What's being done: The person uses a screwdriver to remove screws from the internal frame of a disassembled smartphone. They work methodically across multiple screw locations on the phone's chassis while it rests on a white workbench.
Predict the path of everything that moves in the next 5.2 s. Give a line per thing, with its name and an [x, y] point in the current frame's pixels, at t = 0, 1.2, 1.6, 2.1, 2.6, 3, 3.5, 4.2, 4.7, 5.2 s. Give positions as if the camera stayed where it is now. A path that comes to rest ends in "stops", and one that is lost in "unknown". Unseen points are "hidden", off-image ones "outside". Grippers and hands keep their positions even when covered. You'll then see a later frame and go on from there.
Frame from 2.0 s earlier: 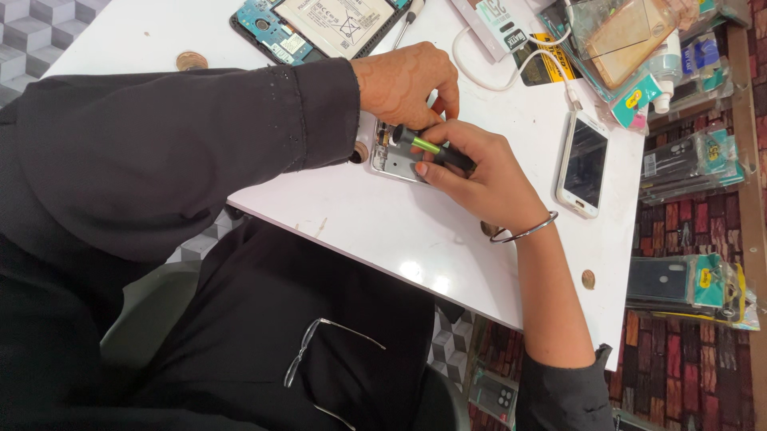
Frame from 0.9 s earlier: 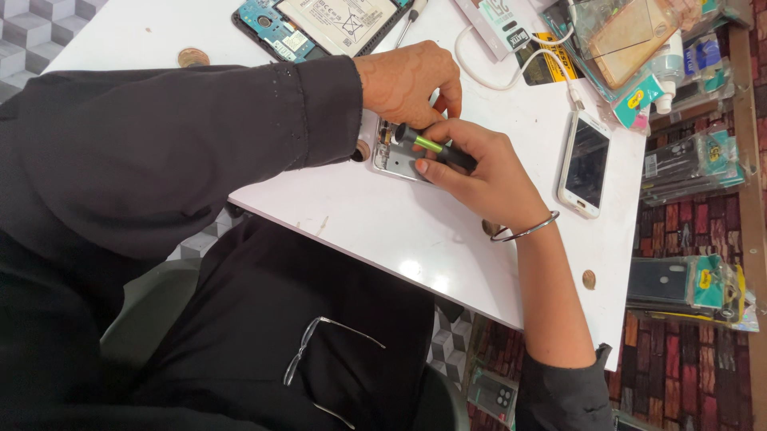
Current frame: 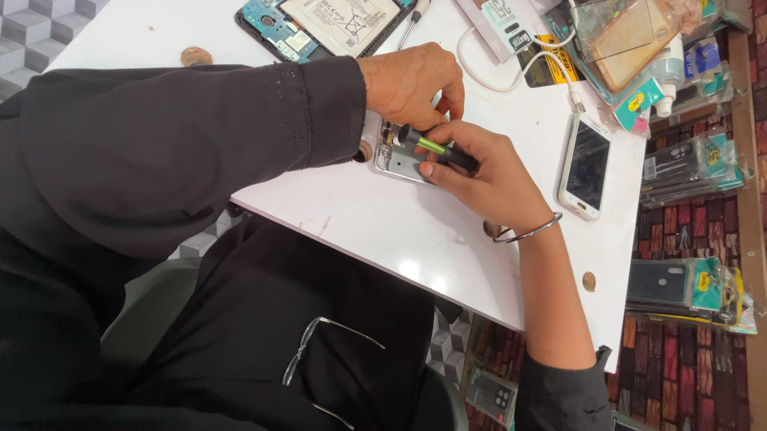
black and green screwdriver: [440, 148] [439, 149] [441, 150] [440, 153] [439, 152] [440, 151] [440, 152] [435, 160] [428, 160] [433, 154]

